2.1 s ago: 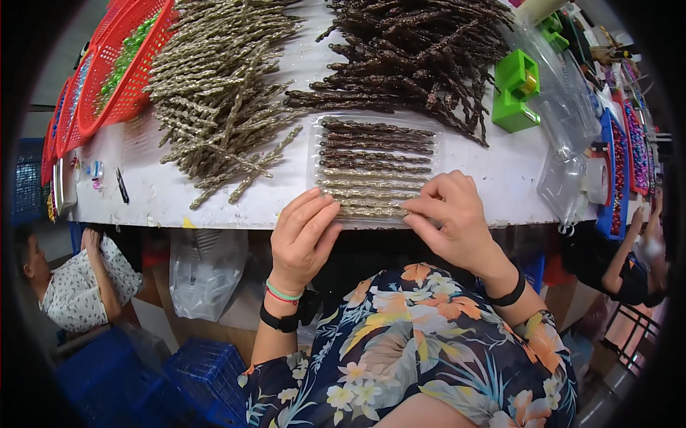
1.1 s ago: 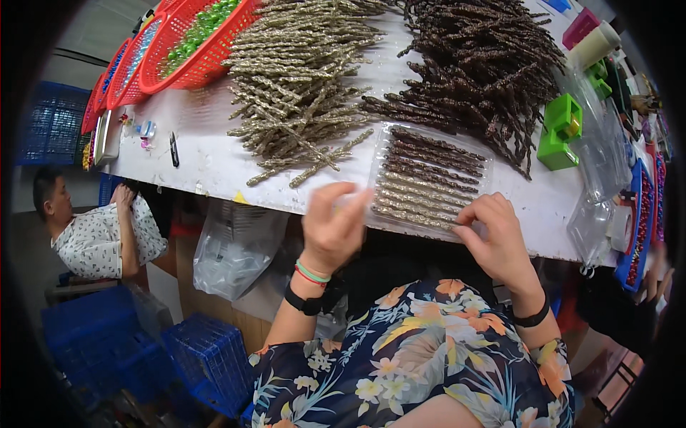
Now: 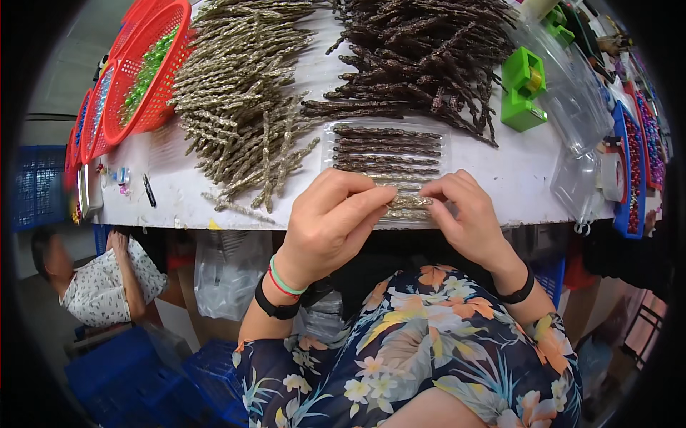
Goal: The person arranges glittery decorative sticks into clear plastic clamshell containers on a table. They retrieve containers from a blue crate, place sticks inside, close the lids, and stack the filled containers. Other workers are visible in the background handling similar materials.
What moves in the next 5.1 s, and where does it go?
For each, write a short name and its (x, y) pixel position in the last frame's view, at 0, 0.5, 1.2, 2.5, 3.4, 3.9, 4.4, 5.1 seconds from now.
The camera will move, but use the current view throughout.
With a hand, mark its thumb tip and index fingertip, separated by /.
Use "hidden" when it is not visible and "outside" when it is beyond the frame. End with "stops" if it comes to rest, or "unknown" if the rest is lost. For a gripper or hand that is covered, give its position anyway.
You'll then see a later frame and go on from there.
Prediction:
clear plastic tray of brown and gold sticks: (386, 173) (386, 173) (385, 173) (400, 178) (400, 178) (400, 178) (402, 187) (405, 179)
clear plastic lid: hidden hidden hidden (578, 113) (397, 178) (404, 192) (400, 187) (402, 179)
gold glitter stick: (394, 200) (397, 207) (381, 215) (417, 208) hidden hidden hidden hidden
left hand: (378, 208)/(388, 193) (392, 215)/(399, 208) (346, 215)/(350, 201) (391, 218)/(404, 205) (320, 208)/(312, 170) (356, 214)/(328, 173) (342, 177)/(339, 143) (371, 183)/(361, 134)
right hand: (432, 200)/(431, 194) (435, 197)/(431, 189) (428, 208)/(430, 205) (602, 106)/(609, 109) (466, 176)/(455, 145) (462, 177)/(458, 151) (448, 160)/(456, 142) (442, 169)/(446, 136)

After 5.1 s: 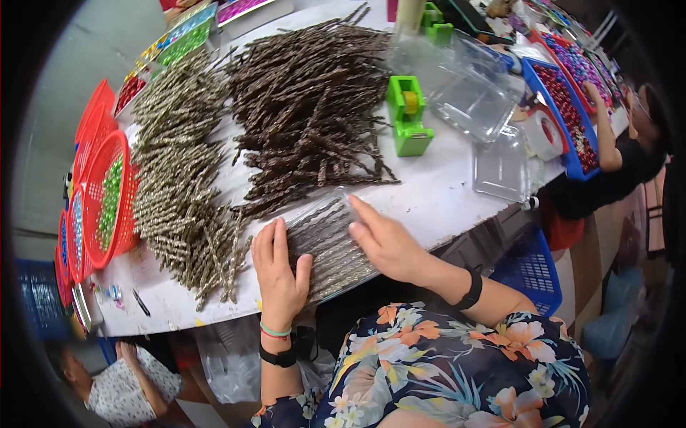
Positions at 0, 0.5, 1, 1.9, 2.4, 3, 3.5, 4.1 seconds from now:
clear plastic tray of brown and gold sticks: (325, 246) (397, 253) (409, 223) (427, 200) (424, 189) (431, 214) (432, 242) (430, 240)
clear plastic lid: (325, 246) (395, 252) (407, 223) (424, 199) (421, 189) (428, 213) (430, 242) (428, 240)
strip of clear tape: hidden hidden (407, 117) (428, 266) hidden hidden hidden hidden
left hand: (305, 256)/(281, 221) (369, 244)/(371, 215) (387, 213)/(388, 191) (402, 186)/(405, 171) (400, 186)/(406, 173) (413, 214)/(419, 199) (413, 245)/(417, 228) (413, 244)/(415, 223)
right hand: (353, 226)/(351, 195) (410, 207)/(385, 170) (411, 121)/(411, 132) (433, 283)/(432, 288) (423, 214)/(422, 190) (459, 155)/(437, 164) (448, 145)/(417, 163) (417, 166)/(417, 172)

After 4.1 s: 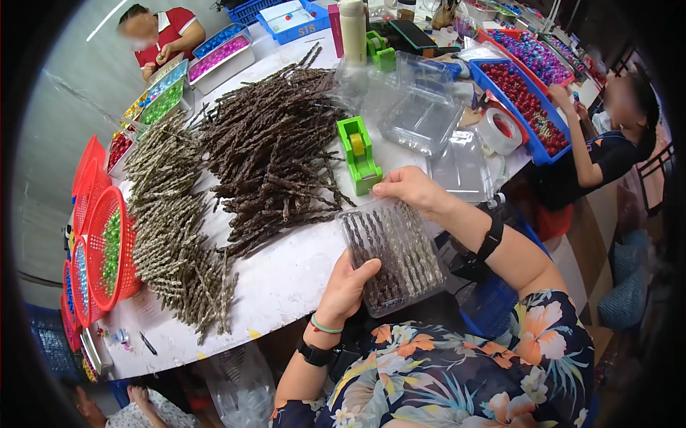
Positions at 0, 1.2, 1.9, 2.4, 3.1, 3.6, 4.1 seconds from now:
clear plastic tray of brown and gold sticks: (393, 255) (413, 300) (444, 276) (516, 293) (493, 287) (526, 263) (523, 230)
clear plastic lid: (393, 255) (413, 300) (444, 276) (516, 293) (493, 287) (526, 263) (523, 230)
left hand: (379, 261)/(380, 241) (372, 324)/(379, 309) (440, 300)/(429, 227) (408, 285)/(418, 251) (433, 283)/(427, 266) (473, 283)/(479, 265) (515, 248)/(485, 221)
right hand: (373, 189)/(376, 195) (431, 279)/(434, 275) (474, 280)/(472, 272) (529, 291)/(522, 297) (502, 285)/(504, 293) (545, 263)/(540, 258) (548, 235)/(534, 225)

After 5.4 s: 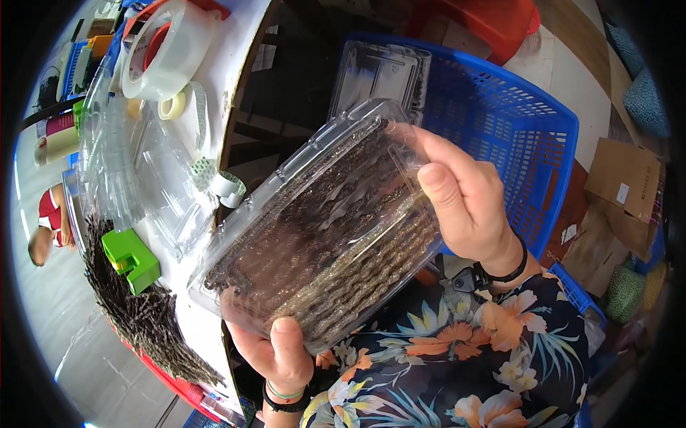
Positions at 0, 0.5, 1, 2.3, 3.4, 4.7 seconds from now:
clear plastic tray of brown and gold sticks: (322, 227) (318, 233) (319, 235) (321, 234) (478, 139) hidden
clear plastic lid: (322, 227) (318, 233) (319, 235) (321, 234) (478, 139) hidden
left hand: (281, 320)/(230, 272) (265, 324)/(222, 276) (260, 323)/(220, 277) (266, 317)/(224, 269) (319, 283)/(278, 236) (277, 344)/(276, 335)
right hand: (407, 178)/(400, 123) (408, 215)/(366, 140) (413, 211)/(364, 151) (409, 209)/(358, 169) (495, 137)/(495, 134) (358, 202)/(362, 200)

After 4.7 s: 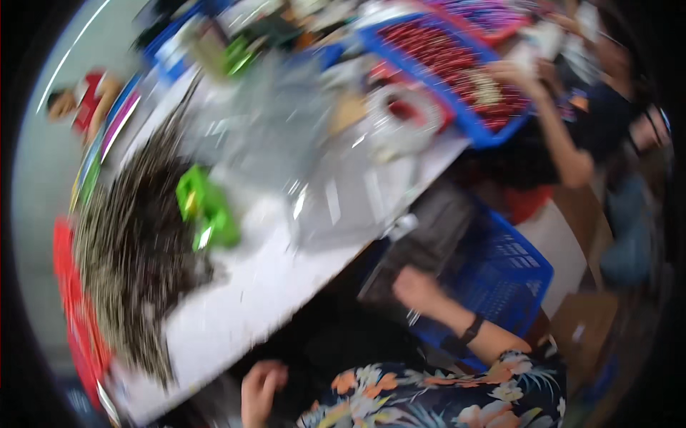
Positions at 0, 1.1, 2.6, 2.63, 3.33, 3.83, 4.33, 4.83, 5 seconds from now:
clear ridged plastic tray: hidden hidden hidden hidden hidden hidden hidden (160, 176) (222, 124)
left hand: (278, 371)/(279, 363) (298, 373)/(293, 368) (233, 372)/(233, 370) (227, 376)/(229, 376) (249, 396)/(245, 394) (240, 387)/(240, 388) (233, 383)/(231, 384) (223, 398)/(221, 400) (211, 403)/(208, 404)
right hand: (404, 283)/(405, 283) (386, 327)/(393, 328) (227, 359)/(221, 360) (227, 357)/(222, 358) (235, 350)/(227, 354) (232, 356)/(226, 353) (230, 356)/(226, 355) (173, 221)/(176, 214) (232, 117)/(236, 110)

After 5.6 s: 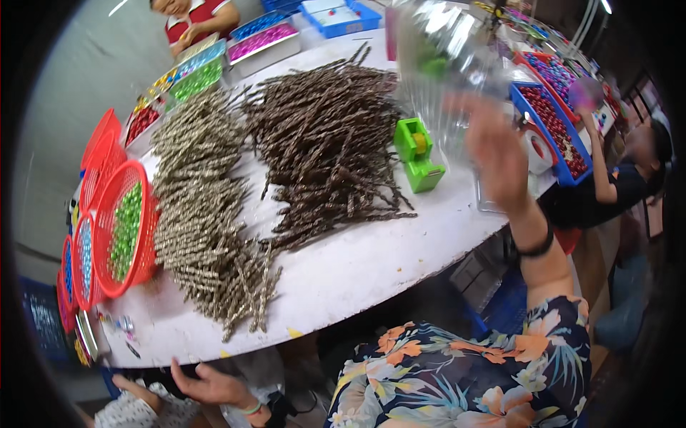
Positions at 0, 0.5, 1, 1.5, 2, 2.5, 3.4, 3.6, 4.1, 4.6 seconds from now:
clear ridged plastic tray: (445, 86) (348, 285) (360, 277) (360, 278) (362, 288) stops
brown glitter stick: hidden hidden (358, 193) (343, 217) (338, 264) (340, 265) (335, 271) stops
left hand: (196, 368)/(173, 364) (367, 336)/(345, 312) (370, 328)/(355, 305) (372, 330)/(358, 307) (374, 331)/(359, 307) (373, 330)/(360, 306) (373, 336)/(361, 311) stops
right hand: (468, 141)/(463, 141) (378, 275)/(375, 270) (362, 193)/(354, 186) (359, 199)/(345, 182) (344, 272)/(333, 266) (351, 275)/(347, 268) (397, 257)/(391, 254) (387, 260)/(381, 258) (381, 260)/(376, 258) (367, 212)/(364, 204)

